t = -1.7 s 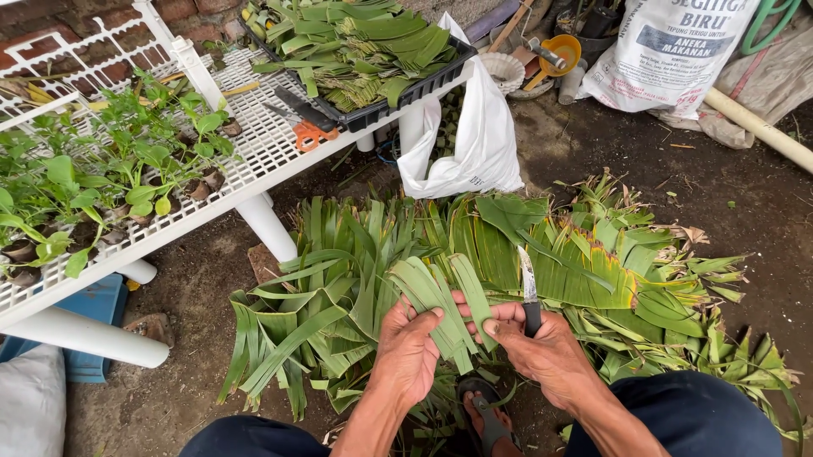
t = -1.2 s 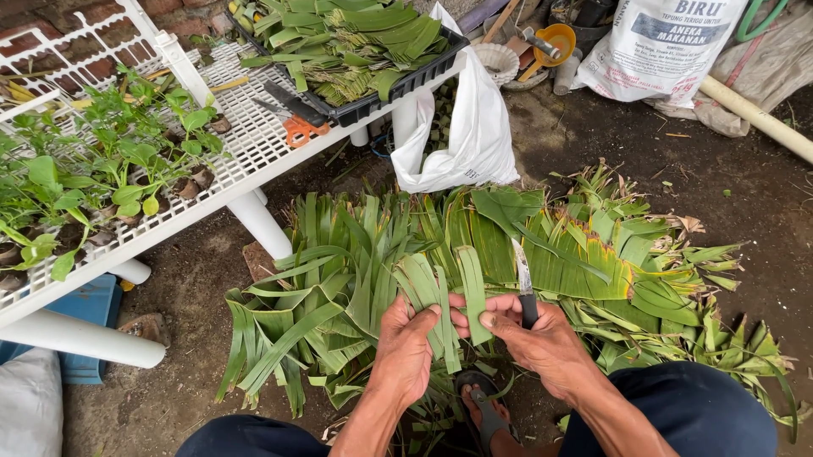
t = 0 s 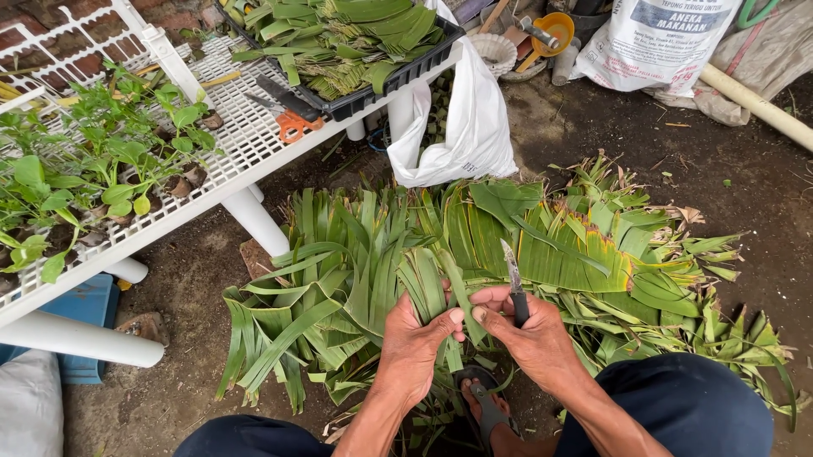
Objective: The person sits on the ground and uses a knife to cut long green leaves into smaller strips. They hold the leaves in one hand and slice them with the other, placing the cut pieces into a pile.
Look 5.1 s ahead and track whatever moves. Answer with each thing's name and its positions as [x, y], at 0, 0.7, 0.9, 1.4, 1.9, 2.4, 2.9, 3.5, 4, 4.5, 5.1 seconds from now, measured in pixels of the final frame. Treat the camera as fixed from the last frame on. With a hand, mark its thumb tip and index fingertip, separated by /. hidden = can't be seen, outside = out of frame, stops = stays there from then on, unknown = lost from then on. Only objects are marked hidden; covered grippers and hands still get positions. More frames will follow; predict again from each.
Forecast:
black-handled knife: [517, 286] [497, 299] [497, 297] [497, 296] [510, 284] [486, 287] [497, 347] [491, 276] [509, 264] [505, 264] [499, 276]
bundle of green leaf strips: [428, 292] [429, 294] [429, 294] [427, 295] [419, 298] [419, 303] [407, 295] [434, 311] [434, 307] [429, 297] [415, 296]
left hand: [462, 311]/[447, 283] [461, 312]/[439, 308] [462, 313]/[442, 310] [459, 311]/[450, 297] [434, 296]/[422, 282] [427, 300]/[436, 299] [418, 298]/[427, 281] [459, 318]/[431, 314] [438, 298]/[432, 298] [439, 303]/[412, 289] [444, 307]/[421, 293]
right hand: [478, 313]/[471, 300] [458, 331]/[455, 322] [460, 329]/[453, 324] [467, 317]/[458, 338] [481, 315]/[471, 310] [449, 324]/[453, 321] [476, 372]/[467, 377] [450, 311]/[453, 312] [464, 294]/[471, 295] [464, 302]/[469, 296] [455, 315]/[471, 324]

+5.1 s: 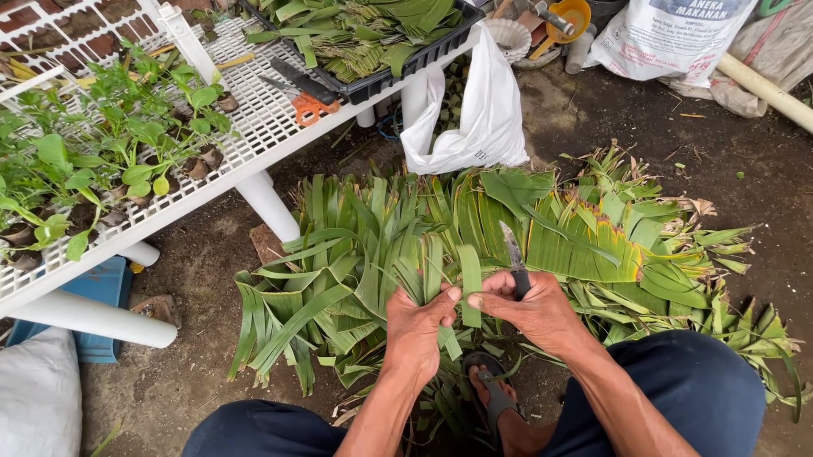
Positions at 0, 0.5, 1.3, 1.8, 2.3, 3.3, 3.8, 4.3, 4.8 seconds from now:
black-handled knife: [517, 263] [570, 236] [504, 263] [556, 238] [544, 252] [532, 254] [532, 254] [526, 254] [504, 264]
bundle of green leaf strips: [432, 282] [443, 288] [459, 292] [515, 261] [502, 275] [488, 274] [492, 274] [485, 273] [477, 284]
left hand: [460, 292]/[436, 279] [456, 286]/[465, 279] [465, 291]/[456, 283] [423, 267]/[454, 266] [450, 275]/[480, 270] [472, 301]/[466, 277] [457, 294]/[452, 272] [461, 294]/[456, 269] [468, 298]/[462, 267]
right hand: [472, 301]/[487, 310] [521, 275]/[529, 273] [468, 301]/[471, 292] [515, 278]/[528, 273] [509, 294]/[505, 287] [500, 292]/[501, 286] [498, 288]/[504, 284] [494, 290]/[499, 286] [486, 295]/[486, 289]

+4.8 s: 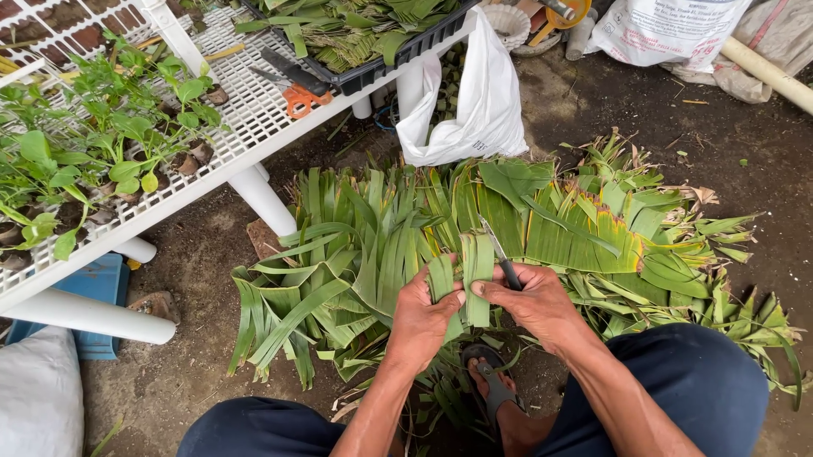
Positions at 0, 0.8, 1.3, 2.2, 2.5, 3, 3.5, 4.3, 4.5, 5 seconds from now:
black-handled knife: [502, 256] [525, 250] [529, 246] [519, 248] [519, 248] [528, 242] [533, 239] [551, 230] [547, 231] [529, 240]
bundle of green leaf strips: [475, 277] [496, 272] [504, 265] [496, 270] [496, 270] [499, 270] [505, 267] [523, 258] [520, 258] [504, 266]
left hand: [466, 292]/[459, 259] [456, 278]/[463, 273] [456, 294]/[455, 272] [490, 310]/[481, 278] [493, 311]/[483, 277] [473, 286]/[472, 269] [456, 275]/[469, 282] [484, 296]/[483, 296] [483, 294]/[479, 293] [479, 288]/[465, 291]
right hand: [484, 288]/[484, 282] [498, 288]/[502, 287] [494, 283]/[500, 284] [483, 287]/[503, 292] [480, 289]/[499, 291] [482, 283]/[503, 286] [496, 285]/[519, 285] [507, 275]/[517, 266] [507, 279]/[514, 268] [485, 286]/[511, 287]

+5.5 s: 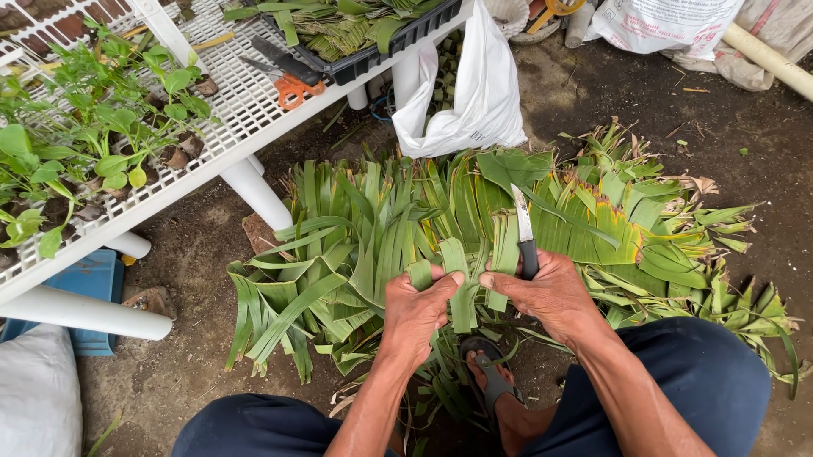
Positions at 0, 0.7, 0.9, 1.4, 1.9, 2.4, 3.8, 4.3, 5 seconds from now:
black-handled knife: [526, 235] [585, 214] [521, 249] [481, 249] [505, 240] [516, 239] [502, 241] [516, 235] [513, 240]
bundle of green leaf strips: [502, 261] [558, 236] [505, 275] [461, 285] [488, 272] [495, 267] [483, 270] [498, 264] [493, 268]
left hand: [460, 277]/[452, 281] [368, 243]/[359, 246] [407, 250]/[399, 251] [458, 282]/[444, 282] [414, 252]/[444, 251] [443, 271]/[450, 260] [449, 280]/[445, 253] [465, 277]/[447, 261] [470, 315]/[452, 294]
right hand: [484, 279]/[504, 279] [539, 264]/[563, 267] [507, 296]/[517, 297] [459, 301]/[470, 280] [482, 288]/[483, 274] [484, 281]/[497, 283] [471, 277]/[481, 280] [485, 271]/[500, 277] [483, 282]/[501, 284]

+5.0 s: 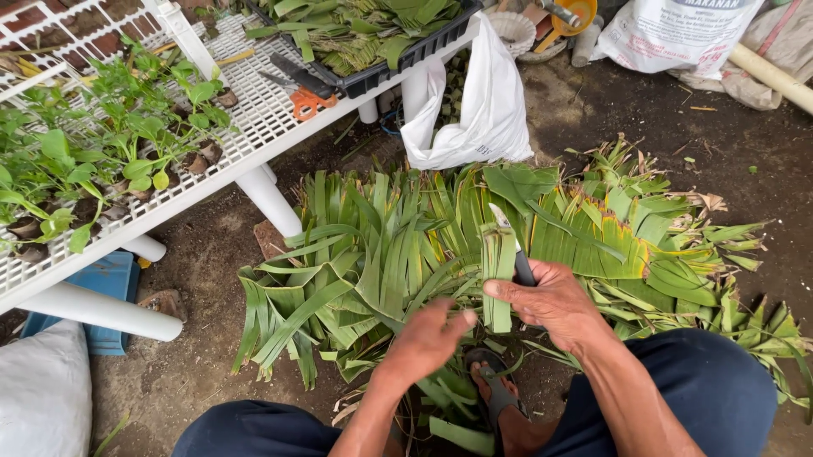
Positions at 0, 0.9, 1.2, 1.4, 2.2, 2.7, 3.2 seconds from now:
black-handled knife: [517, 249] [497, 237] [543, 199] [544, 200] [565, 189] [497, 276] [296, 116]
bundle of green leaf strips: [497, 275] [403, 272] [362, 131] [416, 1] hidden hidden hidden
left hand: [474, 321]/[457, 301] [400, 263]/[418, 259] [375, 140]/[371, 132] [413, 19]/[411, 26] [405, 38]/[391, 34] [286, 283]/[263, 298] [314, 272]/[294, 265]
right hand: [487, 289]/[504, 291] [474, 273]/[469, 264] [516, 228]/[505, 225] [519, 224]/[502, 222] [554, 195]/[525, 193] [499, 260]/[479, 259] [308, 133]/[310, 119]

